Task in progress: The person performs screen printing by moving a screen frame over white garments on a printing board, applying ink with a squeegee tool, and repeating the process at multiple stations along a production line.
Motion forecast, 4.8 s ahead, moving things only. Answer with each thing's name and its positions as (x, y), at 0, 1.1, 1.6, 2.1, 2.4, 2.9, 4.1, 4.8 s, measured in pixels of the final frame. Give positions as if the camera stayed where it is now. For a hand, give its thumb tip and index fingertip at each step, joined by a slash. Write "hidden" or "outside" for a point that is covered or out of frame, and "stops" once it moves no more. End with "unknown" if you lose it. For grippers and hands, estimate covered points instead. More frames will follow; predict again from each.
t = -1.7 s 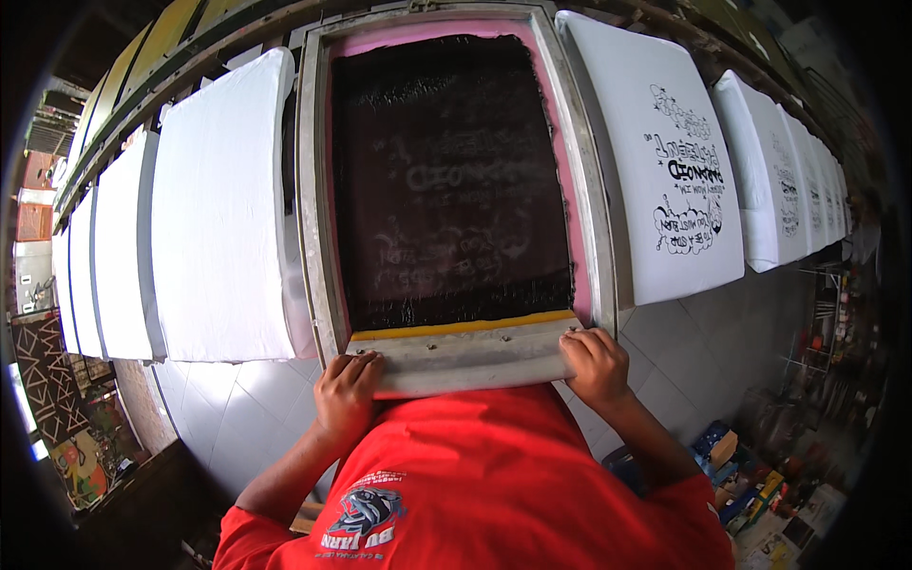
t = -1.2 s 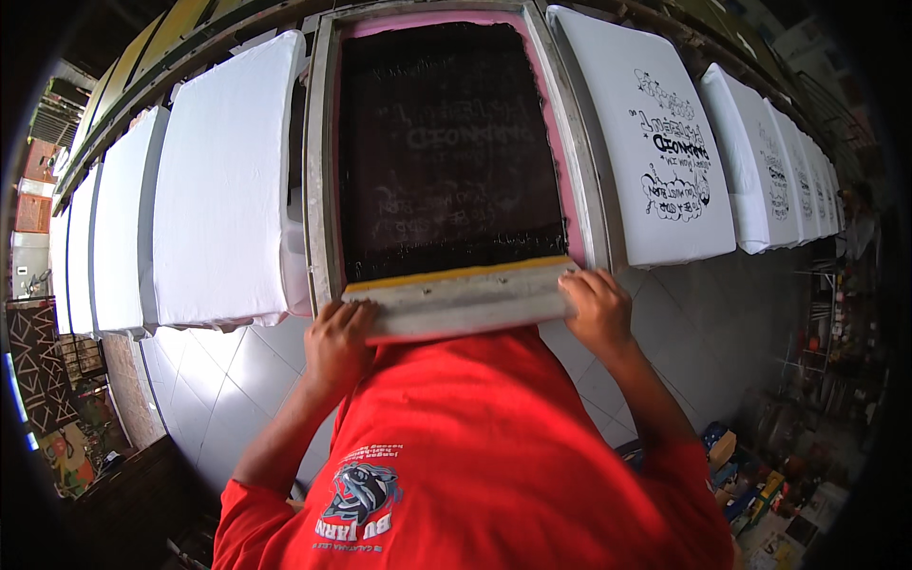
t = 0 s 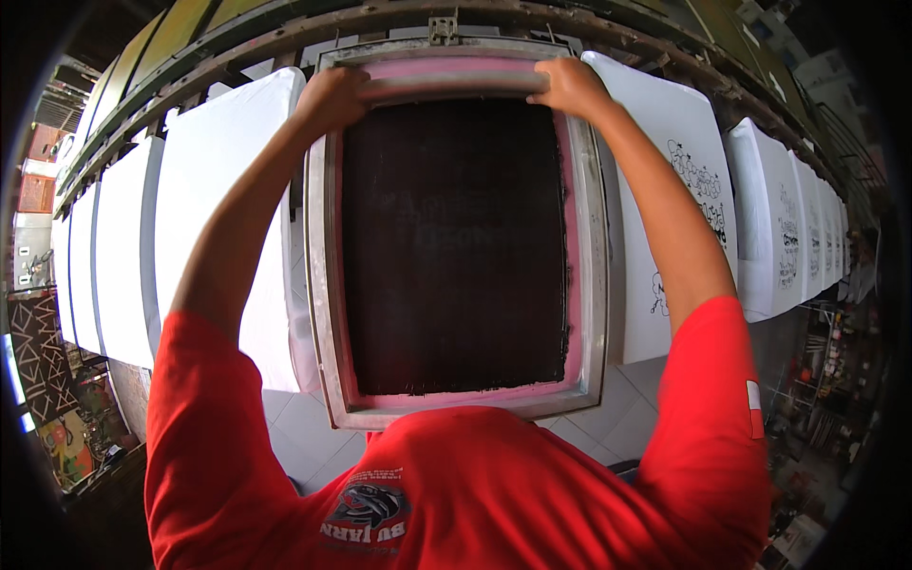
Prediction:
metal squeegee with yellow blade: (450, 85) (460, 357) (455, 170) (447, 73) (466, 277) (463, 392) (451, 406) (233, 407)
metal screen printing frame with pink-edged mesh: (456, 232) (456, 232) (456, 232) (456, 232) (456, 232) (456, 232) (445, 246) (214, 281)
left hand: (361, 110)/(361, 92) (370, 374)/(378, 361) (365, 187)/(369, 172) (348, 92)/(348, 72) (340, 297)/(346, 277) (395, 414)/(392, 399) (305, 371)/(310, 386) (158, 374)/(168, 382)
right hand: (530, 102)/(537, 84) (562, 354)/(556, 349) (551, 174)/(548, 161) (539, 90)/(549, 64) (585, 276)/(589, 259) (547, 390)/(554, 381) (617, 361)/(607, 361) (318, 398)/(331, 402)

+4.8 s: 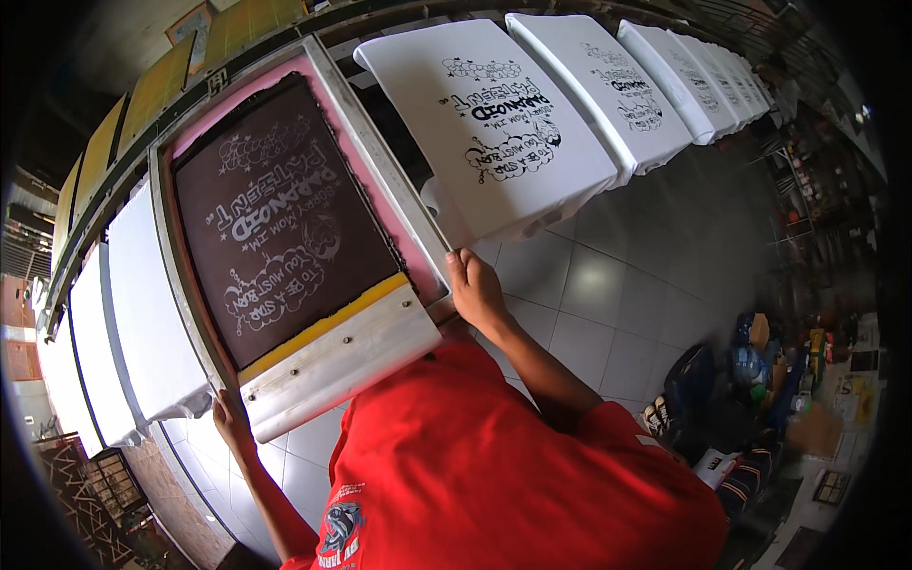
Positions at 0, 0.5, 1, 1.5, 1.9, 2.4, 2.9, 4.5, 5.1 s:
metal squeegee with yellow blade: (339, 356) (333, 352) (333, 339) (339, 333) (339, 333) (339, 331) (340, 331) (246, 111) (263, 184)
metal screen printing frame with pink-edged mesh: (289, 225) (288, 236) (288, 215) (296, 210) (297, 209) (299, 208) (299, 209) (295, 221) (295, 221)
left hand: (220, 389)/(233, 400) (224, 381)/(238, 391) (230, 361)/(241, 379) (234, 356)/(243, 373) (237, 355)/(243, 370) (233, 359)/(244, 361) (234, 358)/(244, 357) (201, 151)/(202, 143) (206, 226)/(206, 214)
right hand: (449, 255)/(456, 270) (437, 255)/(443, 268) (452, 244)/(458, 258) (457, 238)/(463, 251) (457, 239)/(463, 251) (455, 241)/(458, 247) (466, 244)/(465, 257) (302, 91)/(299, 79) (330, 153)/(333, 135)

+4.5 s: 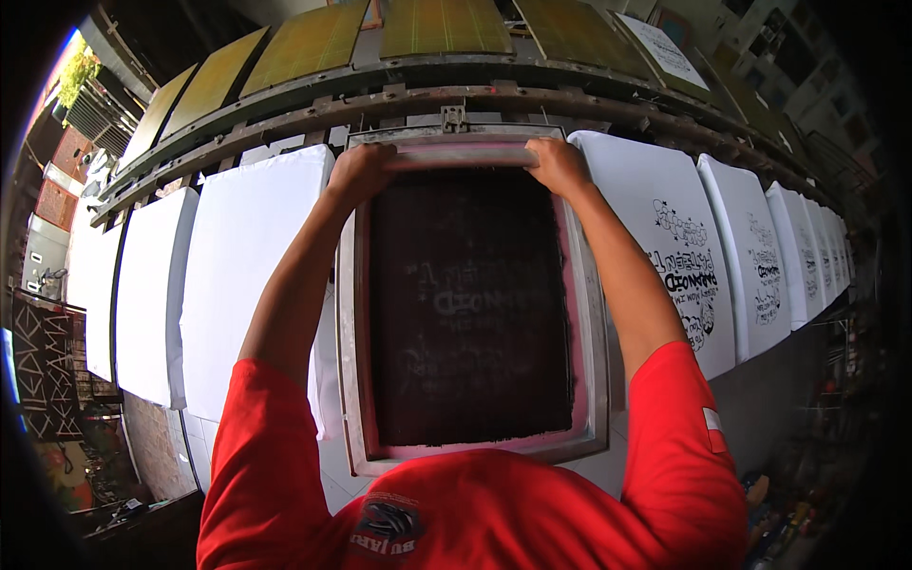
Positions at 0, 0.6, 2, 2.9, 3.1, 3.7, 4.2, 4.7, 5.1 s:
metal squeegee with yellow blade: (459, 154) (480, 270) (482, 432) (466, 277) (465, 206) (486, 359) (475, 429) (467, 287) (463, 180)
left hand: (386, 169)/(389, 159) (387, 283)/(387, 265) (392, 457)/(398, 446) (390, 292)/(395, 274) (390, 218)/(393, 206) (381, 379)/(386, 363) (396, 450)/(401, 436) (391, 302)/(397, 290) (392, 191)/(390, 177)
right hand: (528, 167)/(531, 152) (565, 282)/(572, 263) (568, 439)/(567, 432) (557, 276)/(545, 263) (536, 210)/(535, 197) (580, 359)/(579, 342) (566, 429)/(558, 420) (555, 287)/(549, 276) (528, 183)/(533, 169)

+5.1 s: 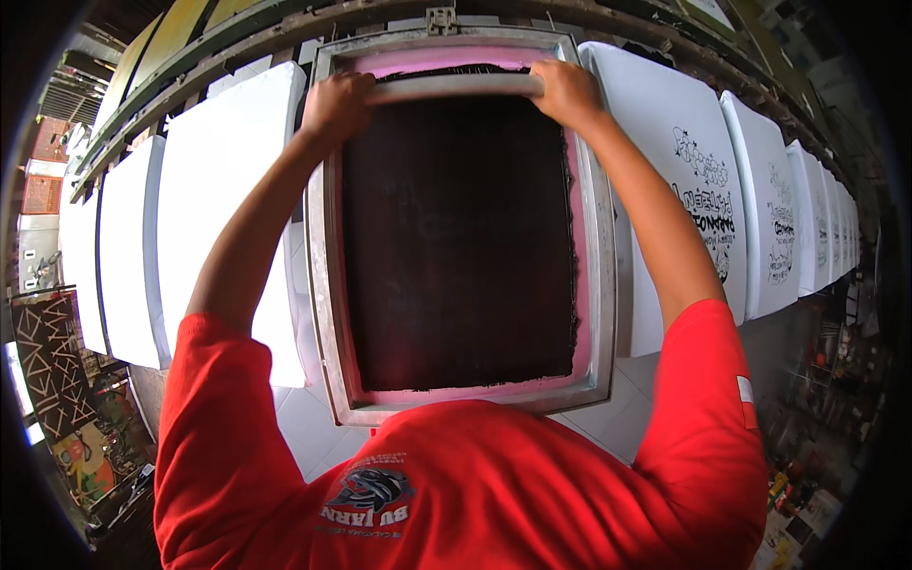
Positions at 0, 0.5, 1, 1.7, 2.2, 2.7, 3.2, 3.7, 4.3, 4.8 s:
metal squeegee with yellow blade: (453, 87) (474, 192) (469, 370) (467, 361) (463, 353) (447, 377) (269, 390) (255, 380) (259, 370) (263, 360)
metal screen printing frame with pink-edged mesh: (459, 228) (459, 228) (459, 228) (459, 228) (462, 220) (439, 229) (233, 267) (225, 272) (227, 258) (234, 247)
left hand: (368, 103)/(366, 87) (343, 224)/(350, 201) (396, 408)/(398, 396) (410, 408)/(396, 390) (325, 351)/(325, 351) (291, 355)/(305, 368) (170, 363)/(187, 370) (169, 354)/(184, 364) (173, 346)/(188, 352) (178, 337)/(193, 343)
right hand: (532, 92)/(537, 76) (576, 208)/(591, 188) (557, 386)/(558, 378) (531, 394)/(545, 375) (600, 340)/(604, 334) (607, 355)/(598, 361) (375, 388)/(386, 392) (342, 381)/(357, 385) (360, 368)/(374, 370) (365, 354)/(380, 355)

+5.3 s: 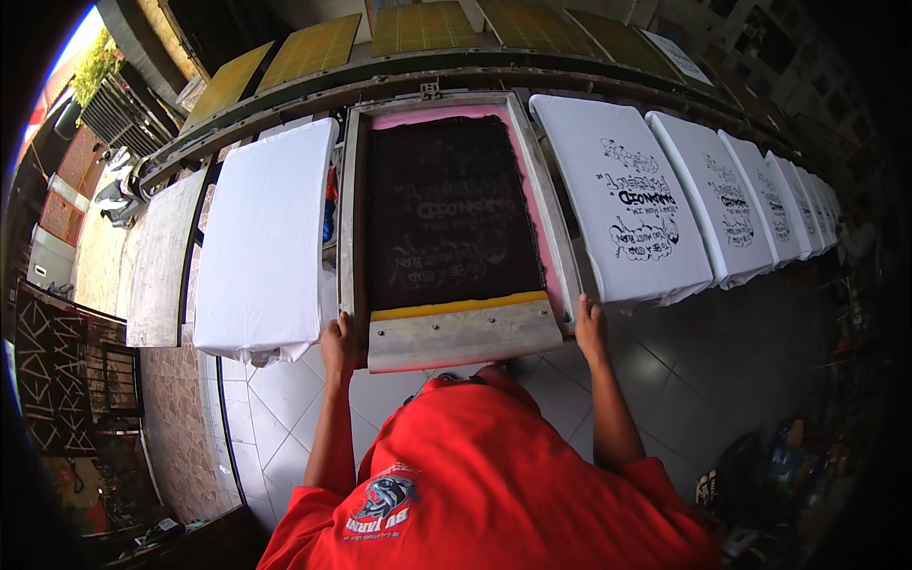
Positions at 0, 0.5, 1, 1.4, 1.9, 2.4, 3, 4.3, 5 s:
metal squeegee with yellow blade: (463, 332) (462, 331) (459, 336) (463, 336) (462, 282) (429, 104) (407, 198) (414, 162) (440, 106)
left hand: (342, 312)/(345, 331) (333, 324)/(346, 325) (330, 333)/(326, 331) (400, 375)/(400, 343) (377, 290)/(378, 279) (375, 118)/(376, 113) (401, 269)/(388, 234) (383, 226)/(374, 200) (380, 118)/(393, 103)
right hand: (583, 294)/(578, 311) (590, 299)/(582, 307) (575, 310)/(581, 298) (543, 349)/(537, 326) (539, 269)/(542, 259) (491, 105)/(493, 93) (436, 124)/(424, 127) (444, 108)/(433, 106) (496, 110)/(499, 99)

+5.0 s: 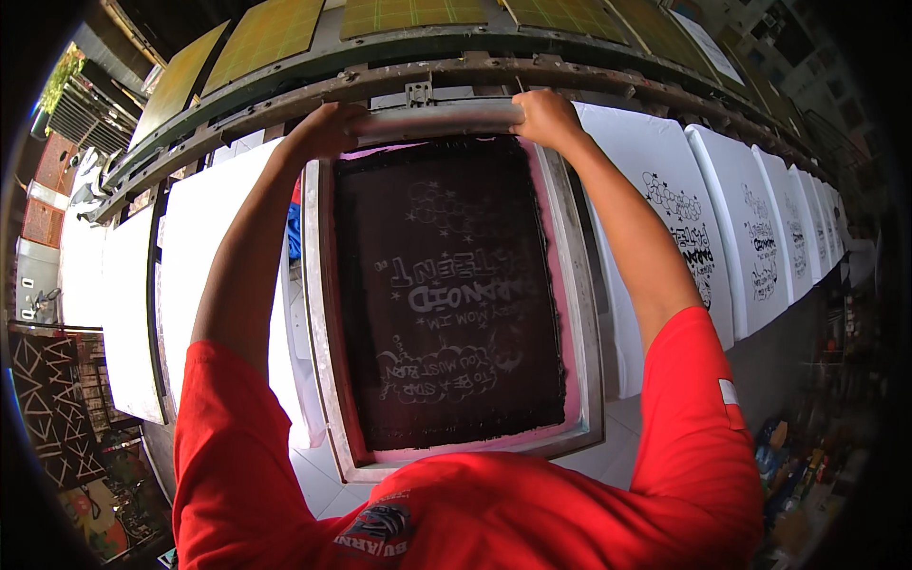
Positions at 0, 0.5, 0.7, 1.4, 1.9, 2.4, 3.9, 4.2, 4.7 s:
metal squeegee with yellow blade: (435, 120) (433, 132) (440, 160) (465, 354) (475, 424) (472, 396) (440, 178) (444, 163) (472, 454)
left hand: (350, 141)/(367, 116) (353, 157)/(352, 151) (357, 173)/(360, 165) (364, 377)/(352, 360) (384, 443)/(387, 434) (375, 423)/(383, 410) (358, 197)/(360, 185) (343, 192)/(340, 178) (386, 475)/(392, 464)
right hand: (514, 128)/(518, 111) (514, 143)/(515, 129) (521, 158)/(517, 145) (568, 357)/(574, 335) (562, 419)/(562, 412) (564, 390)/(565, 384) (522, 177)/(520, 163) (534, 177)/(544, 152) (567, 451)/(556, 442)

